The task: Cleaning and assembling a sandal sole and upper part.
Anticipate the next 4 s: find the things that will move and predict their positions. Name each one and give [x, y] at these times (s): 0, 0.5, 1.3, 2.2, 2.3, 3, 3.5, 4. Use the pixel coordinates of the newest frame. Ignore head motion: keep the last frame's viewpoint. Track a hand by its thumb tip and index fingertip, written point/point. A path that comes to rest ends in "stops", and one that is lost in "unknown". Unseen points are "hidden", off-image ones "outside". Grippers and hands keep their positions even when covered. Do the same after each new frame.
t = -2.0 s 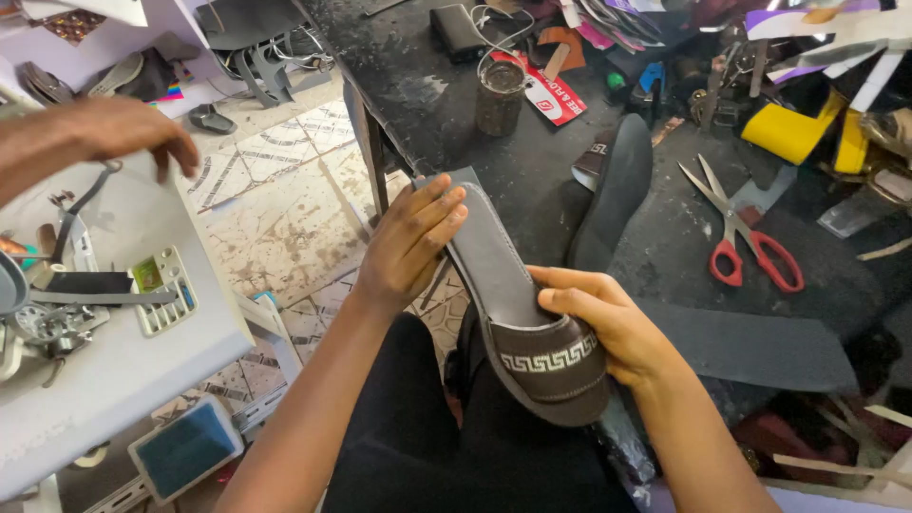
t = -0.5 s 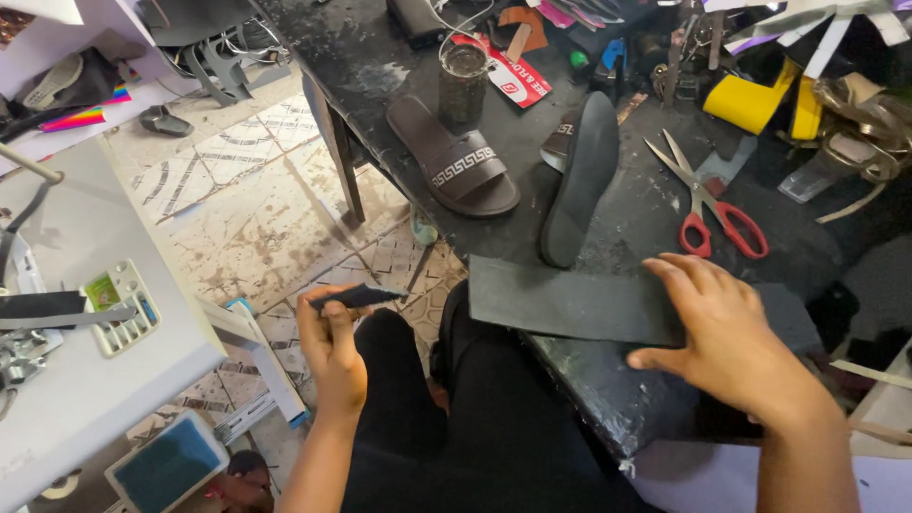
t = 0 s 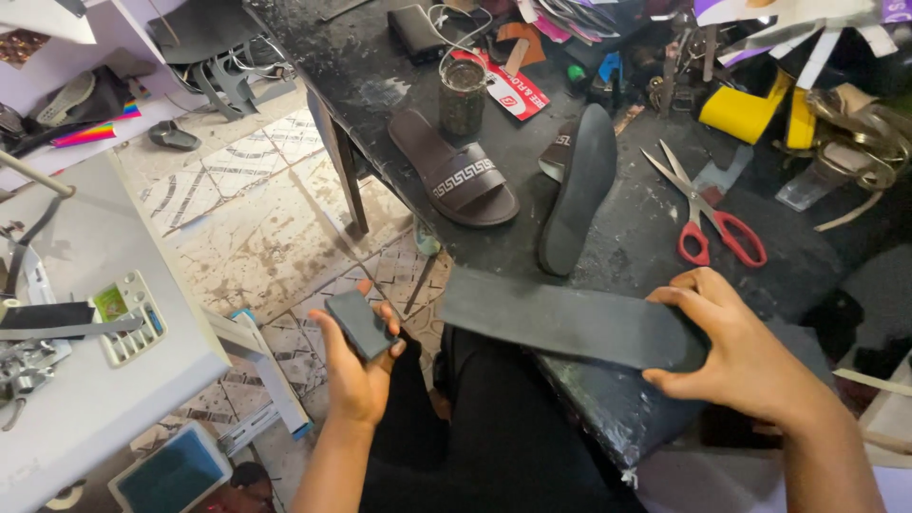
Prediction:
small square black rubber piece: [361, 323] [385, 345] [413, 345] [543, 318] [559, 317] [568, 338] [551, 357] [613, 315]
long black rubber strip: [570, 319] [587, 24] [596, 93] stops
small scrap of sandpaper: [711, 192] [711, 192] [711, 192] [719, 177] [713, 179] [657, 273] [596, 374] [654, 346]
left hand: [306, 313]/[364, 295] [328, 322]/[404, 300] [361, 318]/[434, 311] [490, 291]/[556, 297] [527, 298]/[568, 292] [564, 342]/[567, 321] [562, 350]/[569, 332] [568, 273]/[641, 273]
right hand: [646, 375]/[652, 304] [605, 79]/[653, 44] [803, 160]/[809, 155] [704, 189]/[714, 178] [699, 189]/[703, 174] [731, 158]/[746, 151] [586, 379]/[600, 354] [626, 337]/[643, 332]

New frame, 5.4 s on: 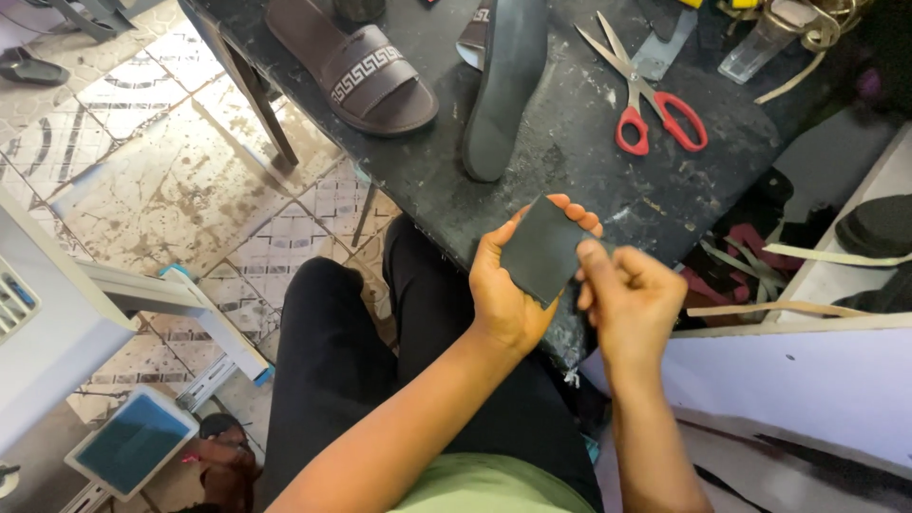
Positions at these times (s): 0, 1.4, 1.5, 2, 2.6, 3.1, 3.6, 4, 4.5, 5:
small square black rubber piece: [546, 251] [527, 258] [514, 255] [517, 270] [507, 273] [498, 270] [490, 274] [489, 272] [488, 270] [514, 278]
left hand: [510, 220]/[559, 199] [480, 228]/[533, 196] [469, 228]/[518, 196] [475, 243]/[523, 208] [467, 249]/[505, 208] [458, 249]/[493, 208] [449, 253]/[484, 209] [447, 256]/[478, 213] [446, 255]/[478, 209] [477, 257]/[510, 214]
right hand: [586, 245]/[580, 281] [572, 253]/[569, 297] [531, 304]/[536, 345] [563, 263]/[562, 310] [555, 256]/[561, 285] [543, 253]/[553, 287] [517, 274]/[525, 309] [506, 290]/[525, 327] [500, 303]/[525, 333] [552, 247]/[558, 274]

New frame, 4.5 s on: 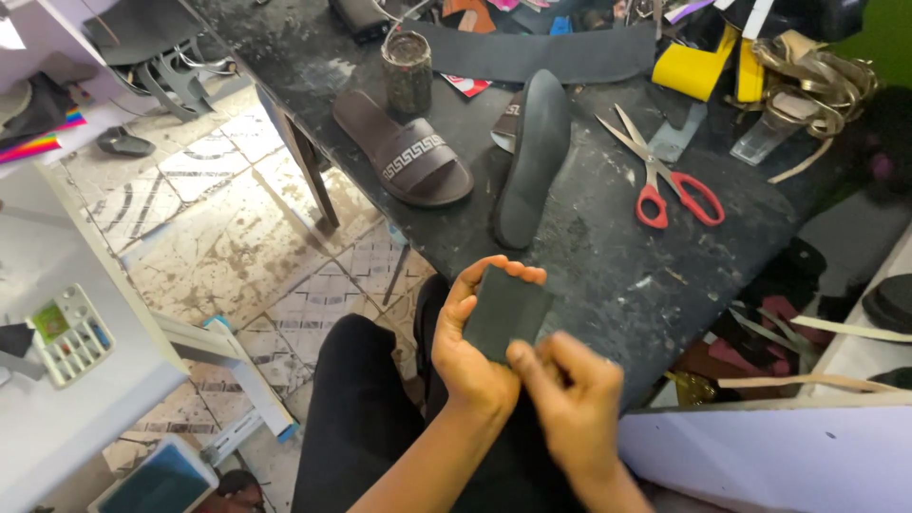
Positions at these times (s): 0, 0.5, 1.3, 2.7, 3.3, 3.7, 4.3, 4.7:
small square black rubber piece: [507, 315] [531, 323] [527, 319] [518, 320] [529, 317] [531, 322] [519, 315] [514, 323]
left hand: [470, 300]/[500, 260] [498, 302]/[529, 266] [493, 303]/[528, 264] [478, 297]/[513, 260] [488, 295]/[526, 259] [494, 296]/[532, 264] [478, 291]/[513, 256] [475, 299]/[507, 262]
right hand: [517, 347]/[539, 377] [566, 297]/[572, 323] [538, 335]/[563, 371] [541, 332]/[568, 375] [571, 306]/[584, 348] [581, 303]/[590, 343] [532, 362]/[545, 398] [545, 348]/[554, 386]

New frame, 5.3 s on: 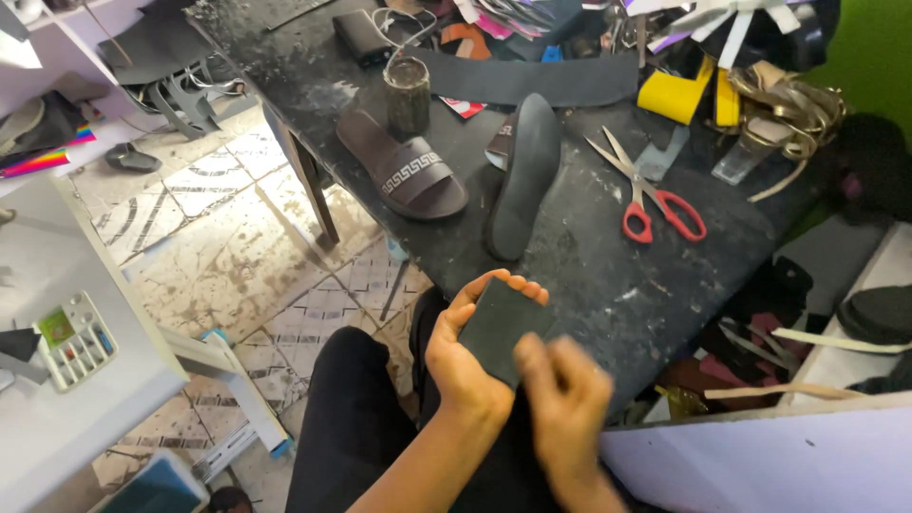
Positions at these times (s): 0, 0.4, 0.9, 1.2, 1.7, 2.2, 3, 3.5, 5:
small square black rubber piece: [506, 329] [503, 327] [514, 314] [539, 320] [511, 326] [521, 329] [508, 329] stops
small scrap of sandpaper: hidden hidden hidden [595, 307] [566, 327] hidden hidden hidden hidden
left hand: [467, 308]/[501, 274] [465, 306]/[498, 273] [451, 286]/[492, 265] [483, 287]/[501, 289] [434, 276]/[519, 266] [486, 288]/[520, 278] [475, 290]/[504, 274] [477, 293]/[503, 280] [474, 291]/[497, 278]
right hand: [527, 343]/[540, 383] [517, 353]/[541, 395] [597, 341]/[586, 358] [608, 313]/[600, 339] [589, 321]/[581, 355] [563, 332]/[561, 367] [544, 353]/[552, 386] [541, 342]/[555, 375] [557, 324]/[555, 361]

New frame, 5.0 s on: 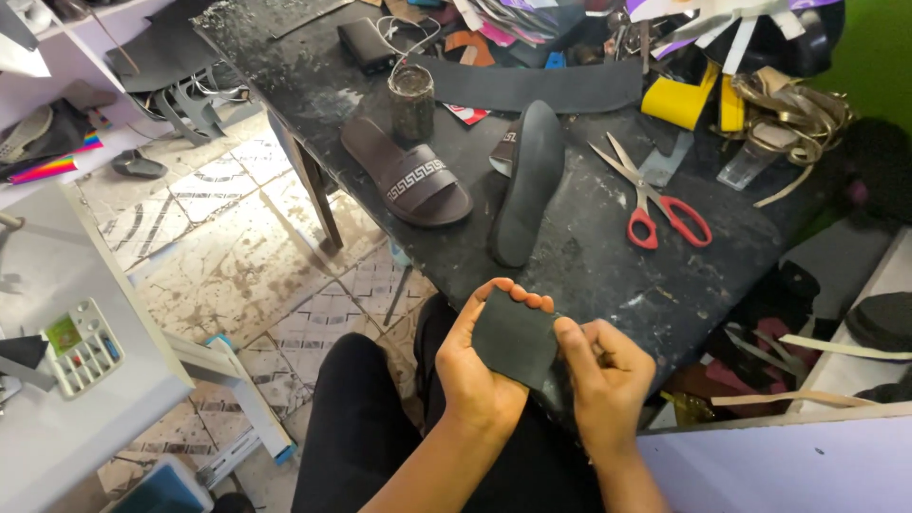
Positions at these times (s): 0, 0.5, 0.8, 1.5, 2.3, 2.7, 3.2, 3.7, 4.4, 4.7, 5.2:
small square black rubber piece: [516, 338] [506, 334] [508, 333] [522, 333] [566, 341] [571, 335] [579, 343] [593, 328] [598, 325] [598, 325] [585, 324]
left hand: [482, 296]/[505, 282] [470, 296]/[495, 282] [475, 298]/[503, 279] [490, 306]/[514, 283] [540, 305]/[569, 289] [538, 306]/[568, 290] [557, 307]/[585, 296] [565, 295]/[594, 285] [532, 280]/[603, 287] [542, 281]/[601, 287] [547, 280]/[597, 286]
right hand: [565, 329]/[564, 366] [540, 351]/[552, 395] [549, 325]/[556, 368] [551, 324]/[568, 363] [600, 330]/[617, 374] [586, 351]/[598, 387] [590, 343]/[610, 377] [592, 339]/[606, 368] [586, 338]/[607, 372] [591, 334]/[610, 368] [581, 333]/[602, 363]

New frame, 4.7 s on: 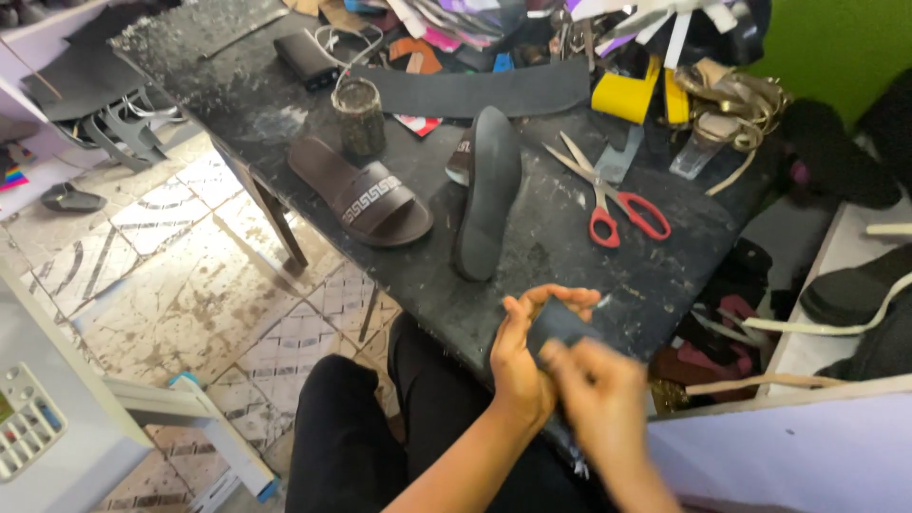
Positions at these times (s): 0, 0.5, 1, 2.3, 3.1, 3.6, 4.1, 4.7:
small square black rubber piece: [563, 333] [551, 334] [547, 331] [543, 346] [550, 325] [551, 319] [557, 346] [570, 350]
left hand: [504, 294]/[562, 294] [509, 293]/[558, 293] [510, 293]/[563, 294] [496, 294]/[576, 288] [488, 296]/[567, 287] [499, 294]/[572, 290] [493, 298]/[562, 288] [538, 312]/[583, 287]
right hand: [558, 341]/[579, 374] [548, 342]/[571, 369] [550, 333]/[565, 359] [538, 326]/[548, 349] [532, 334]/[554, 361] [555, 322]/[555, 349] [596, 298]/[588, 321] [608, 298]/[601, 313]

